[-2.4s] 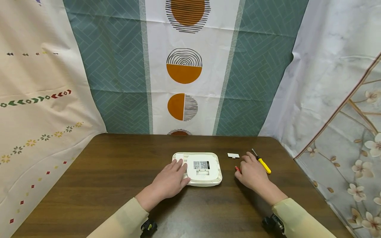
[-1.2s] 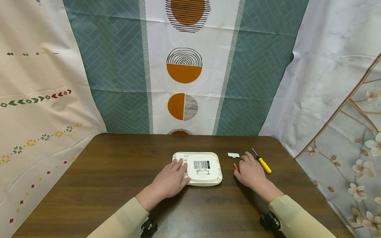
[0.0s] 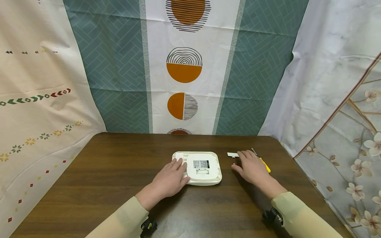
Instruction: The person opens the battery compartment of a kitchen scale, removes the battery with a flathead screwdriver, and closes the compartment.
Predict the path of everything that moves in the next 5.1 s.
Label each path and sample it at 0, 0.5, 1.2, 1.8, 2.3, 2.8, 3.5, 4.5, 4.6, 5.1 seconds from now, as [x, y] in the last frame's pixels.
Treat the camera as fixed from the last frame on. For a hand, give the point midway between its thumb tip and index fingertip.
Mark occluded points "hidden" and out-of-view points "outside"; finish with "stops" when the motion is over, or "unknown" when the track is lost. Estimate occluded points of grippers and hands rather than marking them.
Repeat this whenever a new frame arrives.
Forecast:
small white battery cover: [233, 155] [233, 155] [233, 155] [233, 154] [233, 154] [233, 155] [231, 151] [222, 154] [220, 154] [212, 159]
right hand: [234, 159] [235, 154] [234, 154] [233, 155] [234, 158] [236, 158] [233, 154] [224, 157] [222, 158] [215, 162]

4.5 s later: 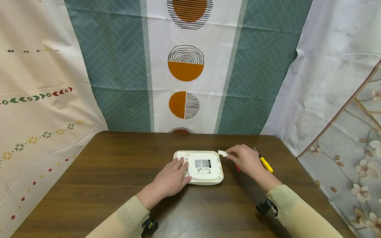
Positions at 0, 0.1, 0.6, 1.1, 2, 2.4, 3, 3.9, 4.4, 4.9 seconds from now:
small white battery cover: [223, 153] [222, 154] [214, 159] [206, 165] [203, 170] stops
right hand: [226, 157] [224, 157] [216, 162] [210, 168] [207, 173] stops

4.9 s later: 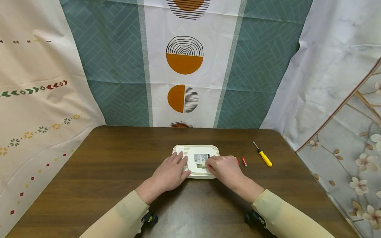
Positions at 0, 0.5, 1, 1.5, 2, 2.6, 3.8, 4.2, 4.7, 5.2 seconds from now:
right hand: [207, 166] [206, 167] [204, 166] [206, 156] [206, 156] [204, 163] [205, 170] [205, 170] [205, 168] [206, 162]

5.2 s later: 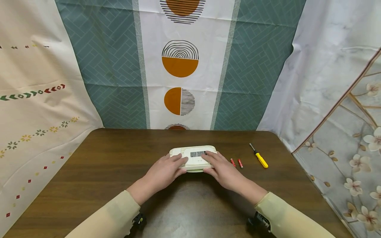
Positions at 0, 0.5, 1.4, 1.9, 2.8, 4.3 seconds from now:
white and pale green kitchen scale: [193, 159] [194, 156] [191, 151] [191, 149] [193, 151] [194, 163]
left hand: [185, 166] [186, 160] [179, 146] [176, 141] [176, 147] [177, 166]
right hand: [201, 164] [204, 157] [210, 148] [210, 151] [209, 149] [202, 153]

